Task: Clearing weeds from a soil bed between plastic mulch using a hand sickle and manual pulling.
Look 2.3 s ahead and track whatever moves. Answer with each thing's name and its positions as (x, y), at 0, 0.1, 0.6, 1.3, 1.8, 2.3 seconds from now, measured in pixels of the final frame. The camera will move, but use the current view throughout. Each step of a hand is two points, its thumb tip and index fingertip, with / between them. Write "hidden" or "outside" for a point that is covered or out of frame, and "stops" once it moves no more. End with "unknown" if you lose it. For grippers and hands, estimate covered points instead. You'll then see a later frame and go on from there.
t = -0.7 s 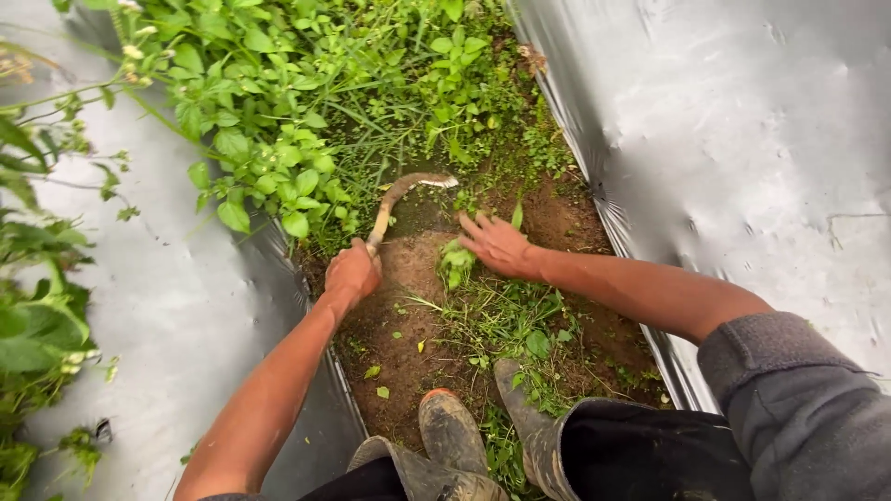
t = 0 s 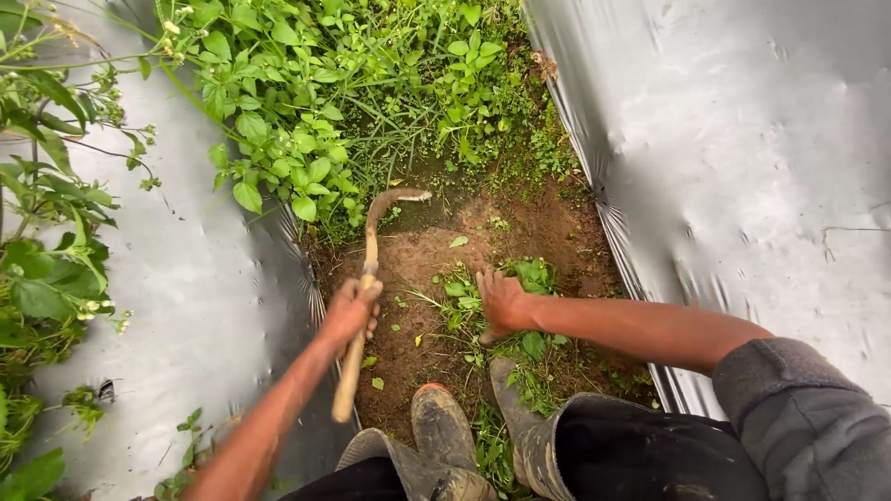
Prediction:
hand sickle with wooden handle: (369, 278) (372, 294) (388, 304) (402, 289) (391, 268) (390, 268)
left hand: (377, 285)/(375, 293) (377, 301)/(379, 313) (403, 313)/(406, 330) (412, 299)/(418, 318) (405, 272)/(408, 291) (398, 270)/(403, 289)
right hand: (476, 344)/(479, 277) (492, 330)/(481, 275) (492, 335)/(453, 273) (491, 329)/(453, 275) (492, 336)/(461, 277) (489, 309)/(473, 282)

